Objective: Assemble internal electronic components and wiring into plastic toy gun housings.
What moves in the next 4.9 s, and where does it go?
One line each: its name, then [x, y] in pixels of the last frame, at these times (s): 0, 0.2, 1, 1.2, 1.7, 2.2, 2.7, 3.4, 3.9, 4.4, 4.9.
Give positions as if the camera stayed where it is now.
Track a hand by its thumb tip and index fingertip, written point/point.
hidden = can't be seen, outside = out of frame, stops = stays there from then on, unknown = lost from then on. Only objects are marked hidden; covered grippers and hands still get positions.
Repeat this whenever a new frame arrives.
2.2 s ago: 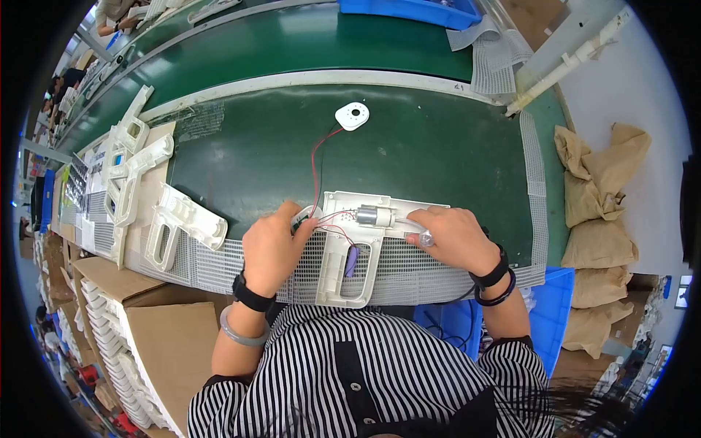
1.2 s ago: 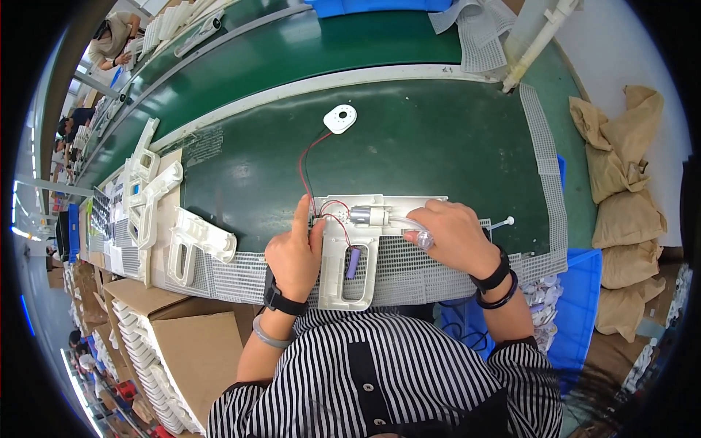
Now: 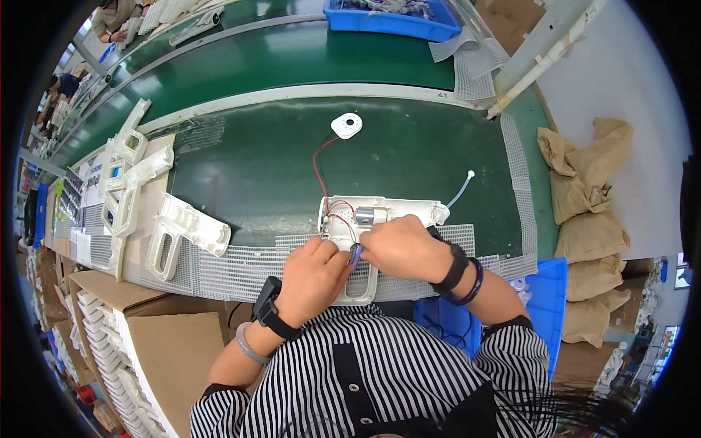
wired motor assembly with purple battery and white disc: [366, 216] [363, 211] [350, 215] [348, 217] [344, 216] [334, 214] [332, 210] [366, 217] [352, 215] [347, 214] [362, 217]
left hand: [348, 269]/[347, 257] [358, 272]/[356, 258] [337, 280]/[333, 258] [338, 276]/[335, 252] [350, 279]/[346, 256] [342, 279]/[338, 251] [326, 307]/[324, 254] [356, 217]/[365, 202] [327, 141]/[309, 135] [343, 133]/[331, 116] [407, 278]/[416, 263]
right hand: [368, 256]/[376, 248] [363, 243]/[362, 236] [350, 241]/[352, 236] [349, 238]/[350, 234] [351, 237]/[354, 236] [345, 233]/[347, 231] [342, 230]/[340, 227] [427, 254]/[437, 241] [407, 255]/[424, 249] [417, 248]/[433, 230] [389, 290]/[425, 245]

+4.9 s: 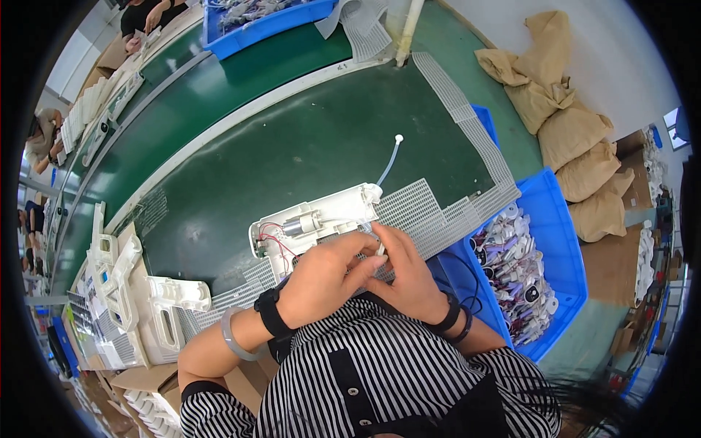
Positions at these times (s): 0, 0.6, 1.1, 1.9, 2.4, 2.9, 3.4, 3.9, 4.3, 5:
white toy gun housing half: [305, 239] [308, 263] [311, 268] [302, 233] [303, 232] [302, 230] [300, 234] [300, 237] [302, 236] [316, 235]
wired motor assembly with purple battery and white disc: [299, 226] [333, 245] [366, 206] [301, 224] [301, 222] [300, 222] [295, 223] [294, 223] [296, 223] [316, 220]
left hand: [367, 265]/[370, 247] [355, 224]/[358, 216] [353, 212]/[353, 208] [361, 206]/[355, 203] [359, 204]/[354, 202] [358, 211]/[352, 208] [358, 218]/[358, 210] [357, 218]/[357, 212] [356, 220]/[361, 209] [307, 235]/[310, 216]
right hand: [360, 282]/[373, 224] [374, 260]/[386, 208] [378, 230]/[369, 178] [379, 217]/[367, 175] [378, 214]/[368, 178] [375, 224]/[369, 184] [378, 235]/[379, 191] [378, 232]/[377, 190] [379, 235]/[377, 190] [371, 238]/[362, 208]

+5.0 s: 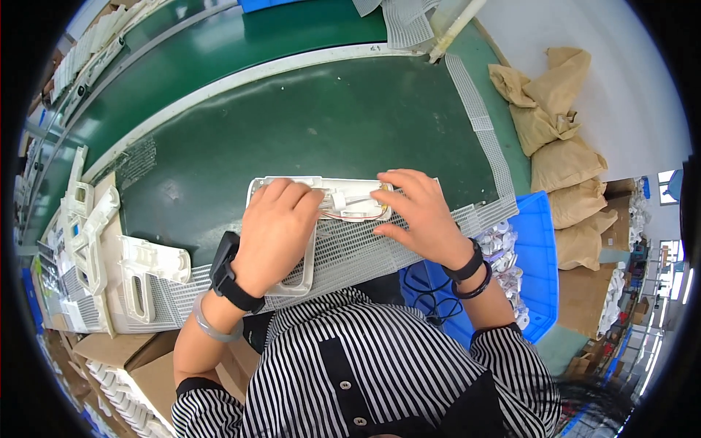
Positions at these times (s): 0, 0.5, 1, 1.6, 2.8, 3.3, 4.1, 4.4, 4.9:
white toy gun housing half: [320, 216] [302, 215] [302, 215] [302, 214] [314, 216] [307, 215] [324, 214] [301, 216] [300, 216]
wired motor assembly with purple battery and white disc: [326, 200] [300, 198] [307, 196] [302, 197] [353, 208] [296, 199] [332, 200] [299, 198] [298, 200]
left hand: [314, 215]/[322, 195] [290, 229]/[290, 218] [284, 211]/[291, 194] [280, 212]/[284, 191] [343, 224]/[351, 209] [355, 223]/[355, 210] [316, 225]/[325, 180] [284, 227]/[275, 184] [294, 228]/[272, 193]
right hand: [379, 228]/[376, 196] [365, 216]/[370, 209] [363, 218]/[370, 208] [366, 209]/[359, 206] [363, 219]/[361, 209] [363, 218]/[360, 208] [358, 227]/[351, 214] [358, 224]/[350, 213] [360, 221]/[351, 212]

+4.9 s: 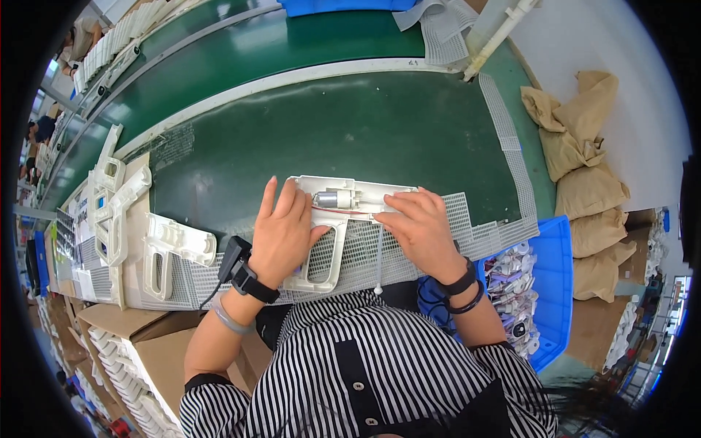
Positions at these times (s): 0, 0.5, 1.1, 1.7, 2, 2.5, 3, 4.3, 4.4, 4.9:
white toy gun housing half: [332, 215] [330, 222] [325, 231] [191, 169] [140, 80] [204, 5] [183, 15] stops
wired motor assembly with purple battery and white disc: [331, 199] [332, 200] [343, 193] [301, 108] [232, 44] [261, 3] [228, 6] hidden hidden hidden
white toy gun housing half: [172, 244] [172, 244] [172, 244] [164, 249] [168, 244] [170, 242] [170, 242] [221, 205] [230, 196] [379, 197]
left hand: [324, 227]/[306, 191] [320, 231]/[305, 196] [255, 282]/[248, 263] [214, 270]/[213, 263] [212, 268]/[214, 270] [212, 203]/[213, 210] [234, 200]/[232, 208] [248, 262]/[245, 254] [247, 261]/[244, 251] [355, 258]/[353, 215]
right hand: [388, 227]/[380, 217] [396, 229]/[390, 213] [373, 190]/[376, 186] [342, 114]/[346, 120] [256, 47]/[262, 51] [265, 8]/[265, 9] [233, 13]/[242, 7] [528, 318]/[529, 295] [531, 317]/[531, 296] [534, 377]/[531, 386]

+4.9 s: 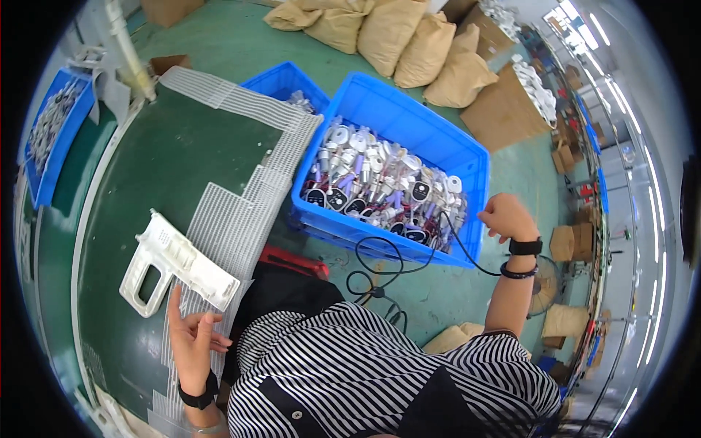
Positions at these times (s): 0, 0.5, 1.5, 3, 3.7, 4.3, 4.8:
white toy gun housing half: [173, 261] [171, 275] [151, 280] [129, 315] stops
wired motor assembly with purple battery and white disc: hidden [396, 203] [414, 122] [106, 279] [102, 285] [123, 253] [190, 269]
left hand: [203, 319]/[175, 292] [164, 317]/[136, 293] [157, 327]/[143, 307] [93, 258]/[80, 207] unknown
right hand: [478, 216]/[486, 223] [404, 212]/[407, 205] [481, 27]/[451, 32] [81, 105]/[64, 131] [88, 269]/[85, 278] [148, 257]/[125, 228] [205, 268]/[209, 250]

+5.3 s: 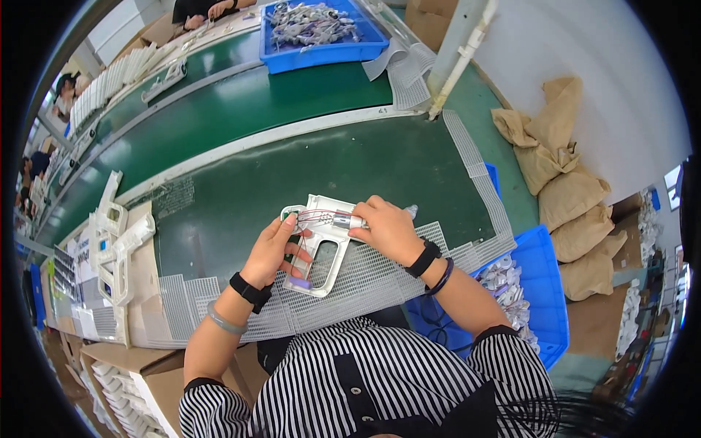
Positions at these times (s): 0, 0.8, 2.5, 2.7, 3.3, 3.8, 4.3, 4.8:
white toy gun housing half: [331, 232] [321, 252] [330, 249] stops
wired motor assembly with purple battery and white disc: [344, 220] [330, 236] [325, 236] stops
left hand: [292, 215]/[302, 219] [289, 238]/[282, 221] [289, 241]/[280, 218] [289, 242]/[284, 217] [292, 242]/[287, 217] [287, 241]/[287, 218] [286, 242]/[284, 219] [283, 244]/[279, 218]
right hand: [351, 234]/[358, 219] [347, 248]/[350, 233] [339, 248]/[349, 241] stops

